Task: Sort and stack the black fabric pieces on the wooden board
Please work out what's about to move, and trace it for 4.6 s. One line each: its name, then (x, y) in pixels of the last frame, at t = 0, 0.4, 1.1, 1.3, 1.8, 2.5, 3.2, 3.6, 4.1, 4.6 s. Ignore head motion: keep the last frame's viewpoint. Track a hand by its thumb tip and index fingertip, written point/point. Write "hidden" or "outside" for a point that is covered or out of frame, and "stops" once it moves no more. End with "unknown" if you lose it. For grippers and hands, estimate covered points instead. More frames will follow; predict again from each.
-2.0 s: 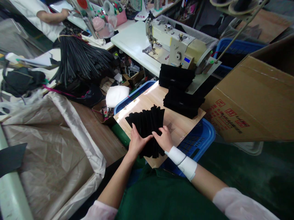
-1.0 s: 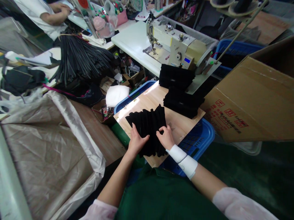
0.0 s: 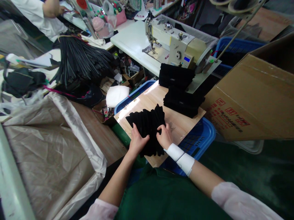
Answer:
right hand: (159, 133)/(158, 131) (155, 132)/(155, 131) (157, 131)/(157, 133) (157, 131)/(156, 133) (153, 131)/(155, 133) (158, 131)/(155, 132) (151, 132)/(152, 132) (156, 130)/(155, 131) (155, 131)/(156, 131) (158, 130)/(160, 126)

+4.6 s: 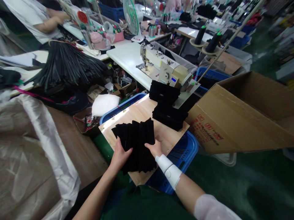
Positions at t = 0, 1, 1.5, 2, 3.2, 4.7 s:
bundle of black fabric pieces: (147, 142) (173, 112) stops
right hand: (145, 144)/(148, 139) (150, 133)/(150, 129) (135, 144)/(136, 144) (143, 146)/(139, 143) (134, 145)/(138, 142) (137, 144)/(140, 145)

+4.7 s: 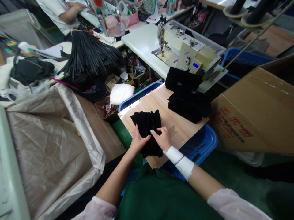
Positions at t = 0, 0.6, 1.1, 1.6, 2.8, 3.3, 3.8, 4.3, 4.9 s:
bundle of black fabric pieces: (153, 126) (155, 130) (155, 130) (154, 126) (155, 126) (156, 127) (210, 68) (194, 100) (194, 100)
right hand: (153, 131)/(156, 132) (160, 132)/(157, 131) (157, 131)/(156, 131) (155, 131)/(156, 131) (155, 132)/(154, 132) (157, 131)/(156, 132) (213, 88)/(217, 71) (172, 116)/(171, 112) (152, 133)/(151, 128)

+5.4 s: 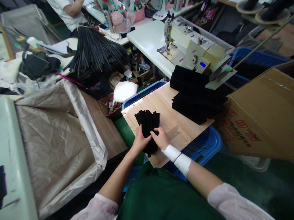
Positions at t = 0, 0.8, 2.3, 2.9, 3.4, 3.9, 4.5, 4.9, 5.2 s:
right hand: (152, 132)/(153, 131) (150, 132)/(151, 132) (160, 131)/(158, 129) (148, 133)/(150, 132) (150, 132)/(151, 132) (158, 133)/(155, 129) (148, 133)/(150, 132) (149, 132)/(150, 132) (156, 131)/(156, 132)

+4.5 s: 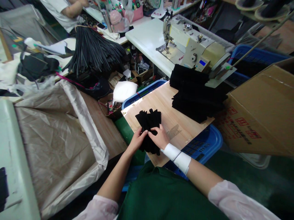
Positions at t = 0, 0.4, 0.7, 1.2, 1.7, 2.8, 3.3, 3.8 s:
bundle of black fabric pieces: (149, 127) (149, 127) (151, 129) (151, 129) (151, 128) (195, 88) stops
right hand: (149, 132)/(150, 131) (149, 132)/(151, 131) (157, 130)/(156, 131) (155, 131)/(153, 132) (154, 131)/(154, 130) (204, 95)/(200, 87) (233, 99)/(243, 85) outside

